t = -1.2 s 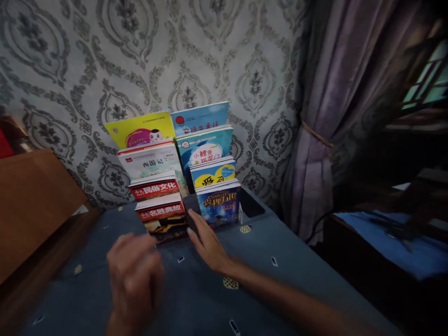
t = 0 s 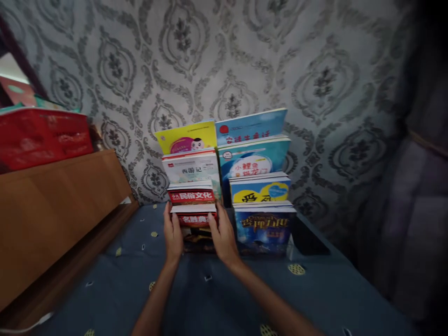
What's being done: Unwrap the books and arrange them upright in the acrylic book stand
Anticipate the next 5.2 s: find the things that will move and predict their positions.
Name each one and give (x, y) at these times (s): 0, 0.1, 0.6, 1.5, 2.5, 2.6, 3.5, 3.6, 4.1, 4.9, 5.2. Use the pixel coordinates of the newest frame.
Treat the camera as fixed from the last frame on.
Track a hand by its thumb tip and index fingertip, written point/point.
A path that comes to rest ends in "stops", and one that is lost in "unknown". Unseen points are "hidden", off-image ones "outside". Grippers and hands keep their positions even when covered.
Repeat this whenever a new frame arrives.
stack of red and black books (名胜典故): (195, 230) (196, 231) (194, 234) (195, 229) (193, 234) (193, 234) (187, 235) (186, 233) (187, 232) (196, 234) (196, 234)
left hand: (174, 212)/(170, 200) (173, 211)/(167, 196) (179, 208)/(175, 191) (168, 203)/(169, 191) (190, 213)/(192, 203) (191, 214)/(193, 204) (196, 218)/(198, 207) (196, 216)/(198, 206) (192, 219)/(197, 203) (206, 267)/(218, 258) (222, 299)/(235, 293)
right hand: (211, 214)/(214, 197) (210, 213)/(217, 193) (195, 204)/(193, 186) (197, 198)/(203, 191) (190, 202)/(183, 188) (191, 202)/(183, 188) (199, 203)/(186, 189) (198, 203)/(184, 189) (205, 208)/(184, 195) (393, 288)/(375, 280) (336, 280)/(327, 275)

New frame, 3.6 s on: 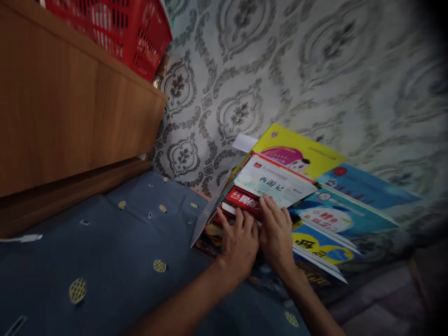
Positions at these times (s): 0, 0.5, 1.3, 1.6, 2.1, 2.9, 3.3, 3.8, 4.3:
stack of dark blue books with gold title: (313, 277) (313, 277) (313, 277) (313, 277) (313, 277) (306, 285) (300, 281) (296, 279) (308, 288)
stack of red and black books (名胜典故): (218, 233) (226, 236) (239, 246) stops
left hand: (253, 230)/(254, 219) (247, 230)/(258, 217) (255, 292)/(268, 288) (231, 315)/(241, 314) (222, 304)/(233, 306) (293, 271)/(279, 240) (290, 269)/(283, 241) (290, 269)/(280, 240) (310, 253)/(296, 224)
right hand: (261, 219)/(259, 197) (277, 232)/(277, 211) outside outside outside (364, 293)/(336, 266) (355, 290)/(328, 262) (352, 289)/(329, 262) (371, 274)/(347, 249)

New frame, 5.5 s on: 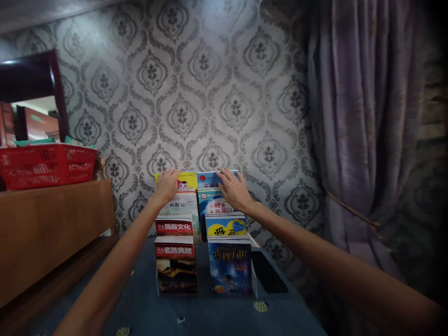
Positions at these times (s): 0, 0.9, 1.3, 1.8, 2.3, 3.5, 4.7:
left hand: (175, 178)/(181, 171) (179, 172)/(179, 176) (171, 175)/(174, 170) (162, 203)/(170, 194) (161, 224)/(168, 216) (169, 242)/(169, 216) (168, 244)/(168, 217)
right hand: (220, 183)/(216, 174) (195, 197)/(190, 195) (195, 199)/(188, 195) (194, 207)/(183, 198) (190, 233)/(178, 225) (187, 242)/(176, 227) (185, 248)/(175, 236)

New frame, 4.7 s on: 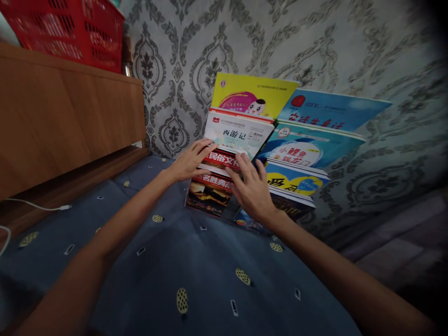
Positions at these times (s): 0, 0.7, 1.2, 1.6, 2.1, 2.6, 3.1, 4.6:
stack of dark blue books with gold title: (280, 211) (280, 211) (280, 211) (280, 211) (280, 211) (280, 211) (280, 211) (271, 213)
left hand: (212, 174)/(219, 144) (213, 174)/(219, 145) (212, 172)/(219, 144) (212, 169)/(219, 144) (228, 129)/(238, 112) (249, 132)/(260, 118) (283, 153)/(295, 145) (249, 223)/(251, 200)
right hand: (231, 184)/(222, 169) (210, 222)/(201, 210) (216, 214)/(208, 201) (228, 185)/(222, 169) (240, 158)/(237, 142) (263, 159)/(256, 146) (340, 170)/(328, 155) (294, 241)/(309, 234)

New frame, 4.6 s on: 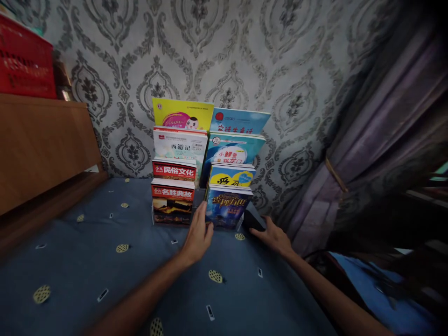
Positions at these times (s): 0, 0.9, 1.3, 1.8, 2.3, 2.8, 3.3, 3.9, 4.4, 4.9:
black smartphone: (253, 222) (254, 235) stops
left hand: (210, 223)/(207, 202) (215, 202)/(208, 184) (216, 203)/(209, 184) (218, 199)/(207, 180) (218, 196)/(209, 177) (218, 194)/(210, 175) (221, 189)/(210, 169) (221, 186)/(213, 165) (217, 187)/(209, 168) (216, 193)/(211, 179)
right hand: (251, 227)/(260, 217) (250, 191)/(244, 182) (247, 191)/(243, 183) (250, 184)/(244, 177) (249, 187)/(243, 182) (248, 185)/(240, 186) (252, 180)/(247, 175) (249, 180)/(244, 175) (248, 182)/(243, 178) (247, 188)/(238, 188)

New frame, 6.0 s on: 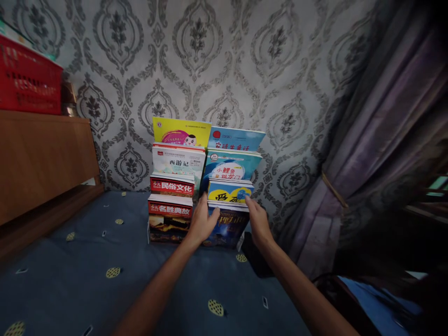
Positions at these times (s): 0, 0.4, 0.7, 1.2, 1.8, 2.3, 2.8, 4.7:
stack of dark blue books with gold title: (227, 228) (227, 227) (228, 227) (227, 228) (227, 228) (228, 228) (228, 230) (217, 227)
left hand: (217, 207)/(211, 189) (216, 208)/(212, 190) (217, 208)/(212, 190) (218, 208)/(211, 190) (219, 207)/(212, 190) (220, 207)/(209, 188) (220, 204)/(210, 184) (210, 234)/(210, 202)
right hand: (245, 195)/(236, 197) (244, 196)/(236, 197) (242, 197)/(237, 195) (241, 198)/(237, 195) (240, 199)/(235, 197) (241, 197)/(236, 195) (242, 194)/(240, 187) (261, 218)/(258, 215)

